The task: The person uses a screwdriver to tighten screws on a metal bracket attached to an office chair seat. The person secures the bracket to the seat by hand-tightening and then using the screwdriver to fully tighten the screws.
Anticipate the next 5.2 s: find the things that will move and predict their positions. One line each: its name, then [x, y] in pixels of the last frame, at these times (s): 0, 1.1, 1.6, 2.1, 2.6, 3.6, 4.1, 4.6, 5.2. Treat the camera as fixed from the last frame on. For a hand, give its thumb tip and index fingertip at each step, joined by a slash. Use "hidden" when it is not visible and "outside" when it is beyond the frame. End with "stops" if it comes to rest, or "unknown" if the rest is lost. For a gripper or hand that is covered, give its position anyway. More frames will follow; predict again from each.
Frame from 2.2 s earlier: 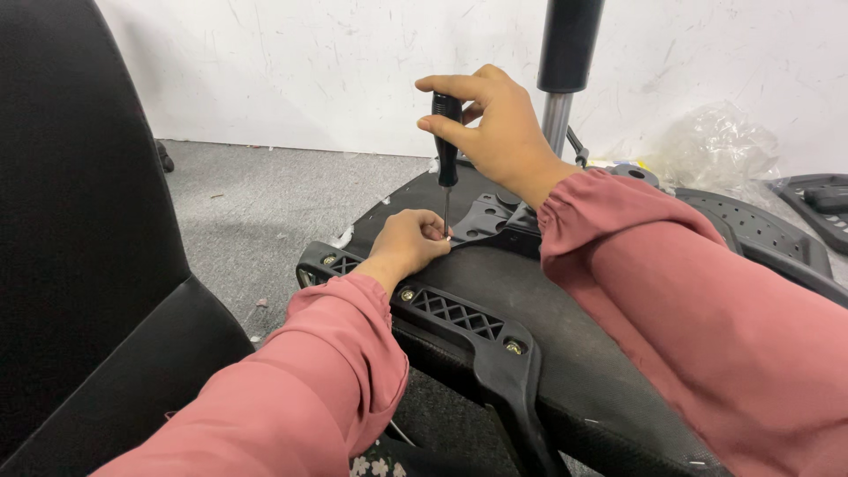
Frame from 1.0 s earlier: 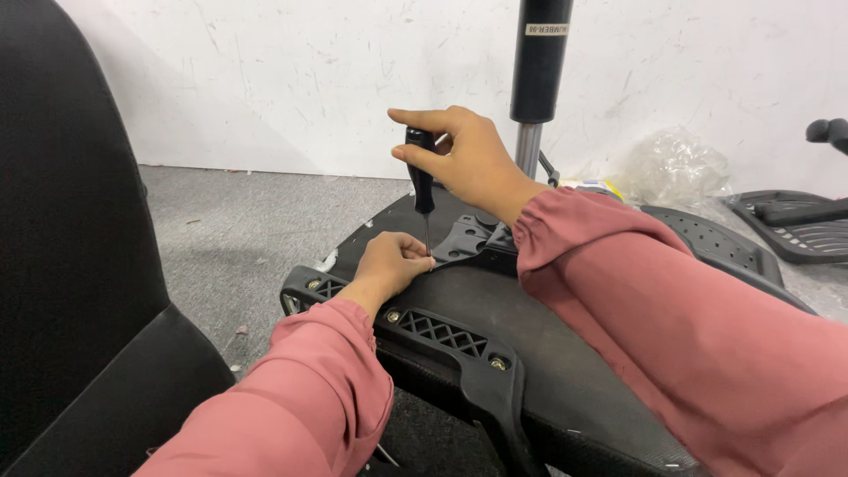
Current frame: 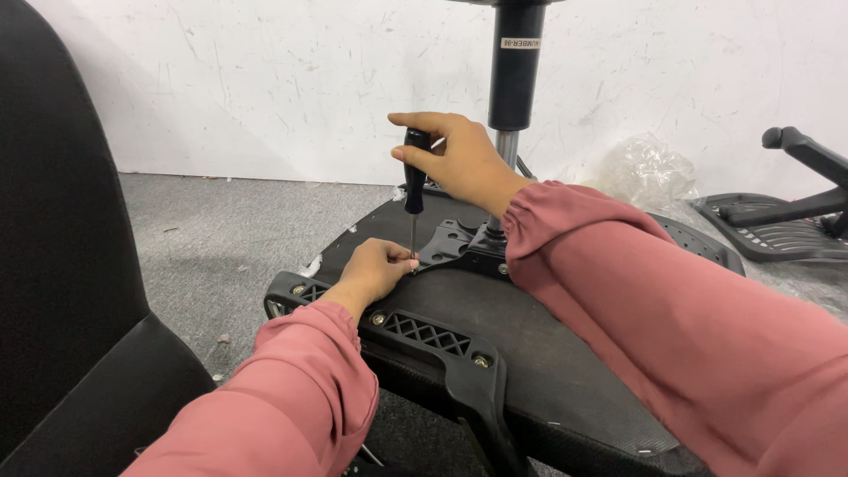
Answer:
left hand: [415, 264]/[411, 259] [393, 266]/[410, 256] [394, 264]/[409, 257] [400, 265]/[415, 254] [392, 267]/[418, 249] [393, 269]/[416, 251] [397, 269]/[417, 247] [393, 270]/[416, 250] [388, 270]/[416, 251]
right hand: [399, 156]/[395, 120] [400, 155]/[410, 127] [385, 146]/[380, 115] [393, 147]/[378, 117] [378, 148]/[386, 114] [388, 154]/[388, 127] [391, 147]/[387, 122] [391, 144]/[386, 120] [389, 139]/[371, 108]

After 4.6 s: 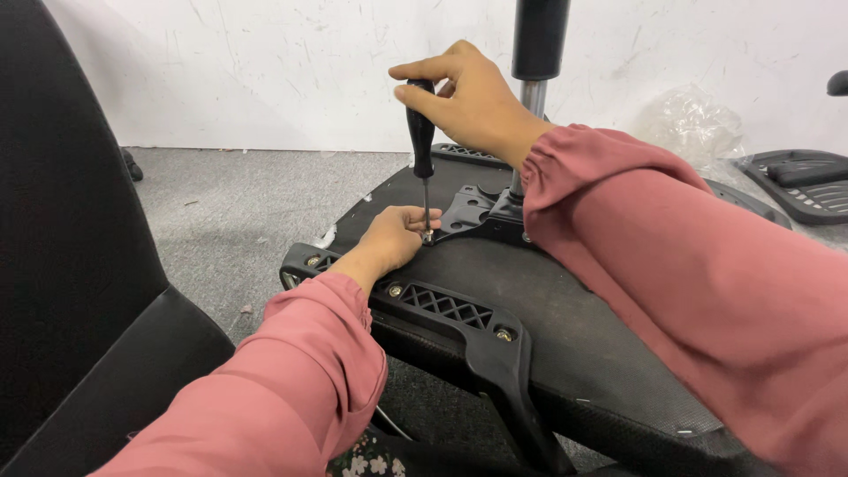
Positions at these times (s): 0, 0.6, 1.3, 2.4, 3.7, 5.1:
left hand: [413, 238]/[436, 217] [407, 238]/[436, 218] [406, 239]/[434, 221] [421, 236]/[431, 222] [430, 214]/[434, 224] [438, 230]/[433, 222]
right hand: [409, 100]/[403, 74] [406, 93]/[385, 59] [414, 95]/[406, 84] [415, 98]/[408, 69] [413, 96]/[400, 65] [397, 99]/[393, 71]

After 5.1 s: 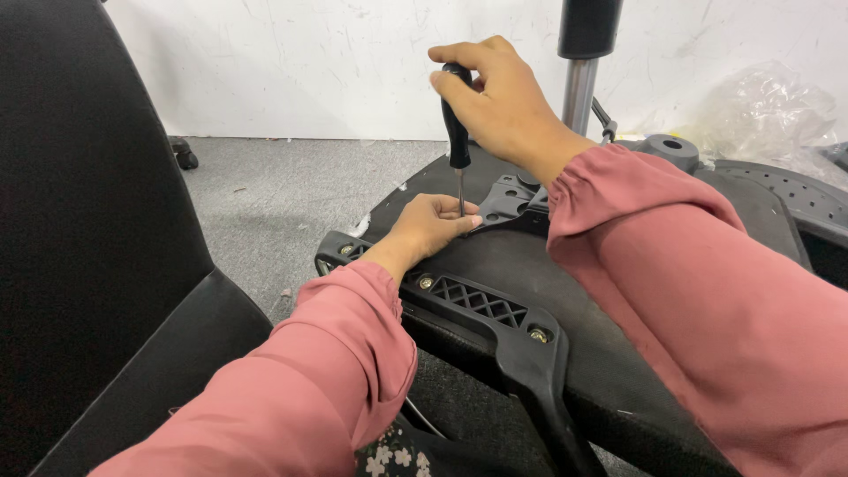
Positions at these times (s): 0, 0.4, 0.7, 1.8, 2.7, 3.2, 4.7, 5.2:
right hand: [442, 85]/[438, 57] [443, 97]/[436, 54] [462, 84]/[445, 56] [452, 79]/[443, 46] [441, 91]/[449, 62] [447, 87]/[440, 51] [448, 93]/[438, 67] [444, 91]/[443, 78]

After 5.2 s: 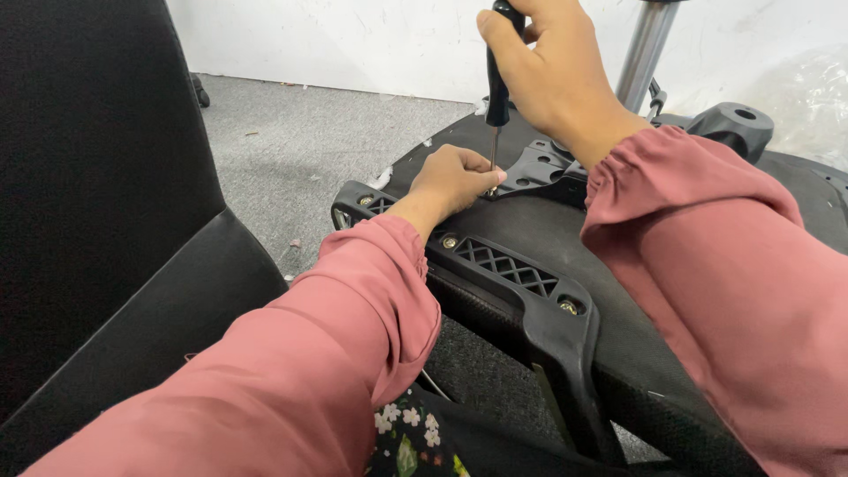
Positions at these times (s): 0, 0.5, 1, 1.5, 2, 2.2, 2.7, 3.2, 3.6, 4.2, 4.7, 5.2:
black-handled screwdriver: [498, 99] [499, 99] [506, 102] [511, 100] [504, 99] [521, 95] [513, 98] [515, 99] [511, 98] [514, 102] [506, 102] [495, 103]
right hand: [493, 24]/[491, 10] [483, 21]/[491, 27] [483, 24]/[489, 17] [500, 22]/[516, 34] [507, 10]/[493, 20] [532, 1]/[525, 12] [509, 24]/[514, 15] [504, 35]/[513, 2] [526, 22]/[526, 33] [519, 40]/[525, 42] [500, 34]/[513, 47] [489, 17]/[511, 50]

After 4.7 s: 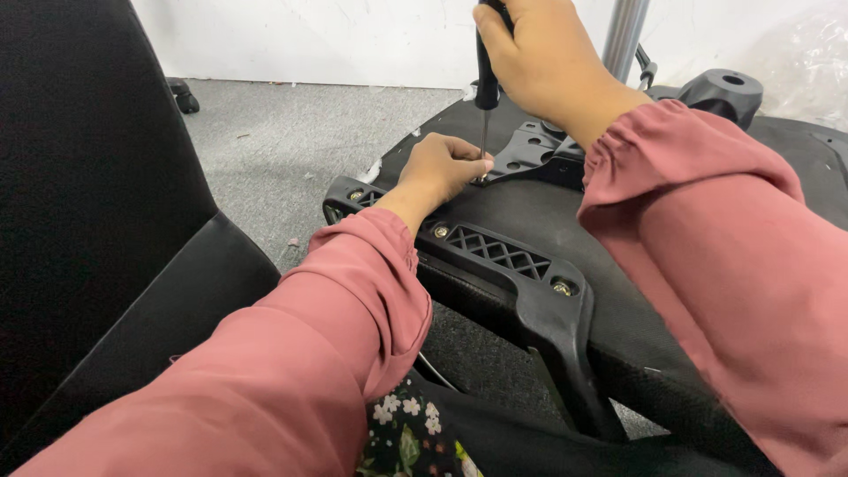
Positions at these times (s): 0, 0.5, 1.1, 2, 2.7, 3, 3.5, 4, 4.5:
left hand: [488, 166]/[481, 163] [490, 165]/[482, 163] [489, 166]/[485, 161] [489, 163]/[483, 161] [485, 168]/[485, 162] [493, 162]/[480, 163] [494, 155]/[479, 170] [493, 130]/[480, 159] [492, 162]/[481, 164]
right hand: [476, 12]/[491, 24] outside/[489, 28] [463, 6]/[466, 3] outside/[509, 21] outside outside outside [462, 0]/outside [462, 10]/outside

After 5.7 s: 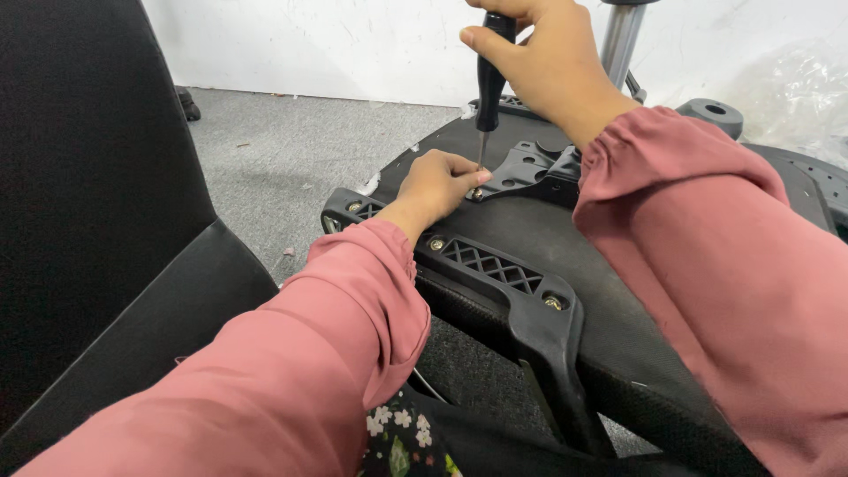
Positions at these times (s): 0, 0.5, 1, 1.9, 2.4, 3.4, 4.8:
black-handled screwdriver: [489, 105] [493, 98] [487, 107] [495, 109] [485, 110] [484, 122] [489, 115]
left hand: [486, 177]/[479, 175] [495, 164]/[475, 156] [502, 109]/[473, 107] [509, 98]/[483, 81] [508, 97]/[484, 93] [511, 109]/[474, 85] [506, 102]/[489, 106]
right hand: [464, 34]/outside [489, 27]/outside [496, 38]/[484, 7] [498, 36]/[503, 10] [488, 41]/[493, 12] [469, 79]/[472, 45] [490, 49]/outside

